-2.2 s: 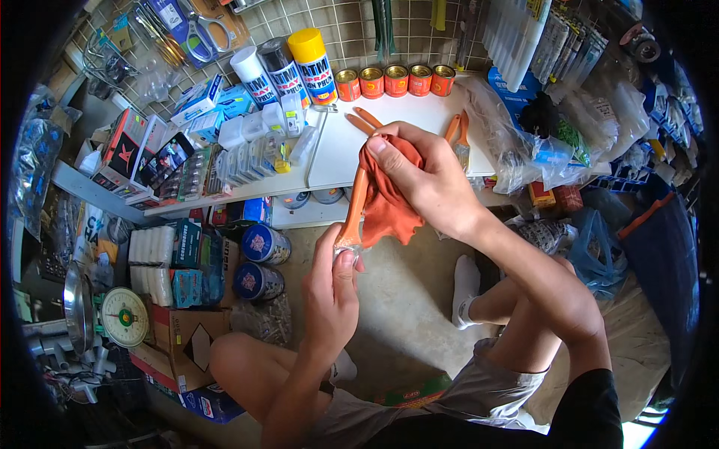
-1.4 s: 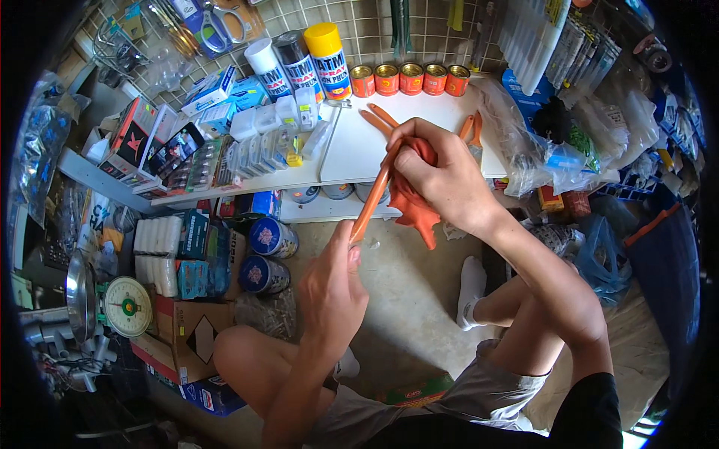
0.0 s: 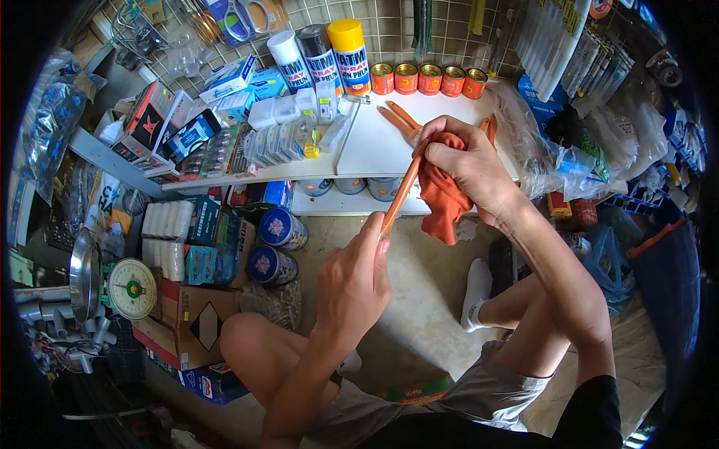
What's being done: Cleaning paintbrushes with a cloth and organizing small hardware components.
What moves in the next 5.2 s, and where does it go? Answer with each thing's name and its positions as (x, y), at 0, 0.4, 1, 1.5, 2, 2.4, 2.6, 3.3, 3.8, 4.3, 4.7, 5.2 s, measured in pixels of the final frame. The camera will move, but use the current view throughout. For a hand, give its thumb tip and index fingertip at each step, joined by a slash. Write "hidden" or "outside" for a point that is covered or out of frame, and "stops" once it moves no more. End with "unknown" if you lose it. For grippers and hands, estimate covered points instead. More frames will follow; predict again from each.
orange cloth: (443, 193) (419, 195) (419, 237) (427, 217) (436, 198) (432, 190) (423, 169) (394, 162) (419, 254) (424, 175) (453, 169) (429, 224)
orange-handled paintbrush: (393, 213) (387, 203) (380, 220) (387, 216) (393, 223) (399, 220) (398, 218) (384, 224) (380, 228) (397, 228) (390, 236) (396, 232)
left hand: (384, 247)/(377, 211) (377, 231)/(392, 222) (357, 224)/(377, 196) (365, 234)/(381, 207) (369, 240)/(390, 205) (379, 234)/(391, 198) (392, 241)/(396, 199) (393, 243)/(390, 204) (401, 263)/(385, 211) (412, 265)/(402, 209) (407, 264)/(394, 213) (411, 268)/(403, 214)
right hand: (421, 148)/(421, 145) (398, 153)/(388, 141) (377, 196)/(400, 185) (371, 219)/(396, 212) (399, 142)/(422, 145) (400, 140)/(422, 140) (395, 151)/(417, 151) (378, 187)/(408, 184) (368, 211)/(392, 205) (393, 166)/(419, 169) (377, 208)/(402, 202) (395, 180)/(412, 175)

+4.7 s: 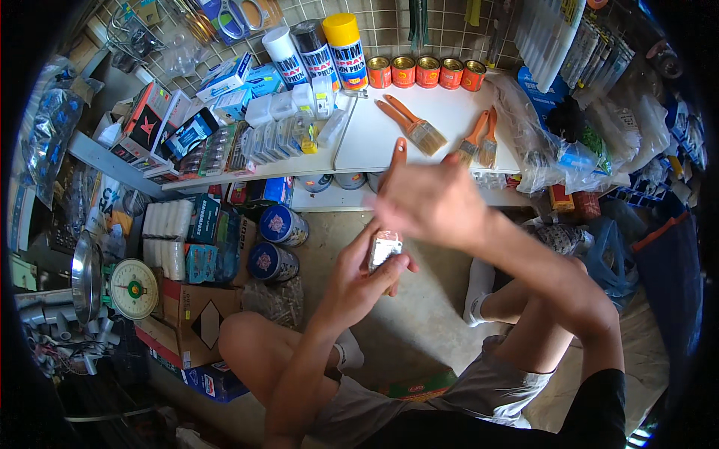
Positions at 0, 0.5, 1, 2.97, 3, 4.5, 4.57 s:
orange cloth: (452, 161) (428, 217) (432, 170) (441, 175) (423, 181) (413, 168) (412, 164)
orange-handled paintbrush: (389, 230) (395, 226) (406, 221) (390, 195) (390, 196) (396, 202) (388, 200)
left hand: (406, 259)/(393, 207) (410, 263)/(401, 208) (419, 259)/(406, 205) (372, 235)/(385, 202) (369, 235)/(381, 203) (394, 232)/(396, 205) (387, 229)/(386, 198)
right hand: (374, 202)/(399, 196) (392, 173)/(409, 168) (412, 124)/(426, 135) (372, 212)/(396, 204) (365, 233)/(387, 224) (426, 99)/(377, 113) (429, 102)/(382, 115)

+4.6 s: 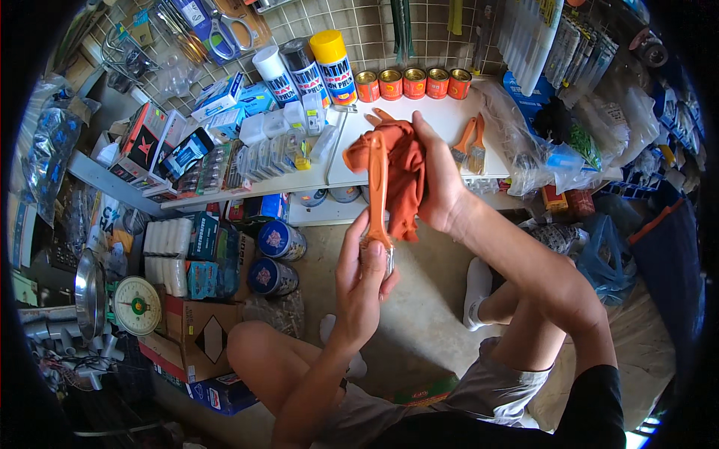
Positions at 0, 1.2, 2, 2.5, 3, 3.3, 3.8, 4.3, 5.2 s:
orange cloth: (399, 177) (388, 194) (399, 185) (405, 177) (382, 215) (393, 198) (382, 215) (389, 212) (405, 205)
orange-handled paintbrush: (377, 213) (380, 225) (393, 228) (400, 222) (387, 204) (393, 231) (380, 193) (390, 193) (392, 216)
left hand: (377, 240)/(376, 211) (382, 239)/(380, 229) (370, 237)/(391, 246) (382, 235)/(404, 244) (376, 232)/(391, 241) (365, 233)/(393, 247) (383, 242)/(391, 260) (374, 236)/(377, 262) (372, 235)/(393, 223)
right hand: (412, 117)/(368, 132) (371, 134)/(369, 163) (393, 110)/(370, 147) (399, 116)/(387, 135) (375, 159)/(372, 179) (380, 131)/(366, 163) (360, 168)/(366, 183) (358, 155)/(366, 175) (372, 117)/(381, 156)

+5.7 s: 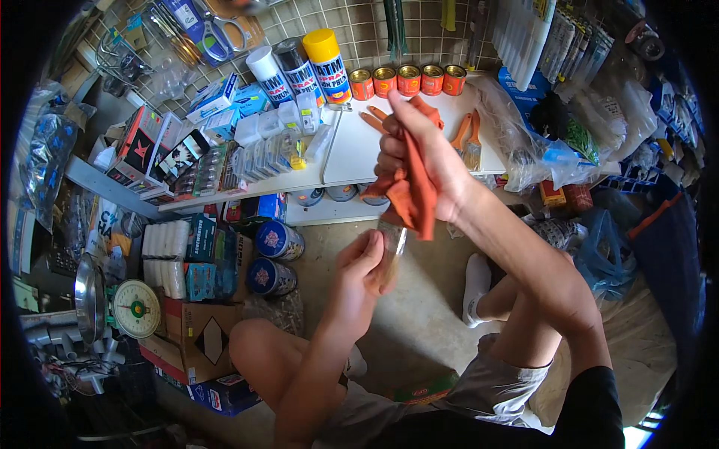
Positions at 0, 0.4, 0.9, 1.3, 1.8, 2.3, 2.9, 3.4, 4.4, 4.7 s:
orange cloth: (413, 180) (414, 173) (409, 187) (389, 189) (397, 199) (390, 204) (389, 207) (389, 197) (356, 236) (374, 227)
orange-handled paintbrush: (397, 219) (395, 209) (394, 221) (375, 208) (388, 218) (384, 221) (381, 226) (379, 222) (329, 187) (342, 174)
left hand: (379, 232)/(394, 249) (378, 228)/(407, 232) (386, 237)/(406, 243) (374, 235)/(390, 243) (390, 249)/(385, 238) (389, 246)/(387, 245) (393, 240)/(389, 249) (395, 237)/(396, 256) (354, 237)/(327, 213) (327, 223)/(316, 200)
right hand: (395, 90)/(402, 133) (402, 88)/(398, 126) (379, 100)/(366, 137) (408, 106)/(353, 142) (409, 104)/(385, 156) (378, 139)/(387, 156) (387, 137)/(395, 160) (379, 132)/(376, 142) (330, 205)/(330, 195) (348, 203)/(348, 195)

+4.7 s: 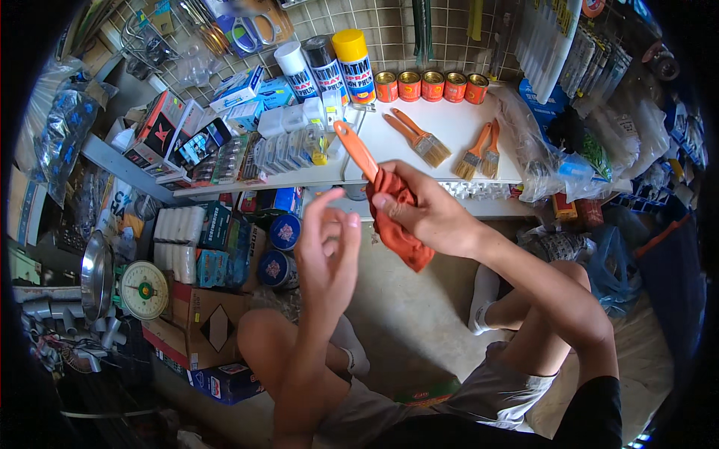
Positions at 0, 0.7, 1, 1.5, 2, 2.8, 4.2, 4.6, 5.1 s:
orange cloth: (397, 224) (388, 272) (380, 268) (384, 267) (384, 284) (400, 280) (379, 276) (377, 270) (385, 267)
orange-handled paintbrush: (370, 171) (331, 221) (322, 221) (324, 227) (326, 229) (357, 247) (327, 235) (330, 223) (346, 223)
left hand: (352, 217)/(342, 194) (302, 197)/(312, 190) (289, 198)/(296, 190) (290, 202)/(298, 191) (301, 202)/(309, 193) (326, 209)/(345, 201) (282, 205)/(301, 189) (301, 206)/(321, 193) (292, 187)/(305, 173)
right hand: (374, 199)/(373, 191) (345, 223)/(341, 256) (338, 235)/(345, 254) (339, 242)/(346, 250) (332, 247)/(361, 272) (364, 204)/(343, 268) (348, 244)/(343, 258) (343, 246)/(343, 242) (375, 232)/(394, 249)

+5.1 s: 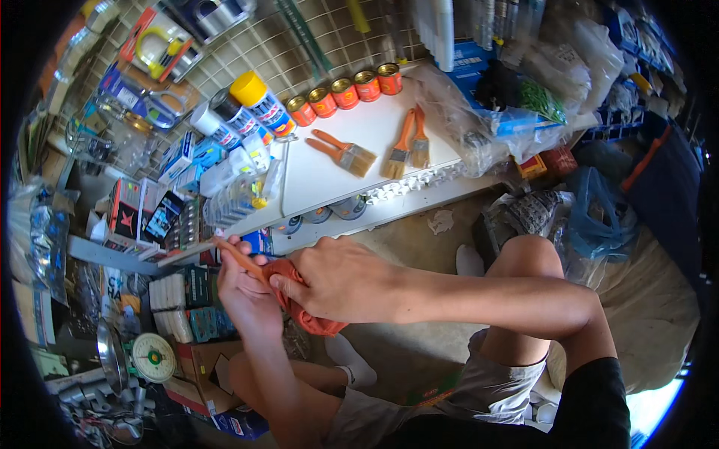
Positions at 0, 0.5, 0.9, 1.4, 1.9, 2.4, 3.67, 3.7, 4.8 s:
orange cloth: (303, 303) (415, 349) (405, 338) (393, 336) (402, 326) (355, 284) (376, 159) (372, 162) (457, 190)
orange-handled paintbrush: (261, 273) (391, 153) (412, 140) (399, 147) stops
orange-handled paintbrush: (339, 156) (339, 156) (339, 156) (341, 160) (332, 169) (265, 208) (311, 197) (302, 198) (269, 262)
left hand: (218, 251)/(229, 234) (390, 135)/(385, 133) (410, 118)/(400, 118) (348, 147)/(336, 149) (337, 169)/(316, 163) (266, 206)/(278, 208) (308, 193)/(326, 188) (303, 194)/(320, 188) (279, 267)/(287, 262)
right hand: (279, 277)/(312, 282) (400, 386)/(393, 382) (412, 373)/(393, 365) (390, 371)/(378, 358) (384, 368)/(382, 365) (341, 288)/(349, 280) (355, 132)/(364, 127) (356, 132)/(364, 125) (437, 163)/(444, 154)

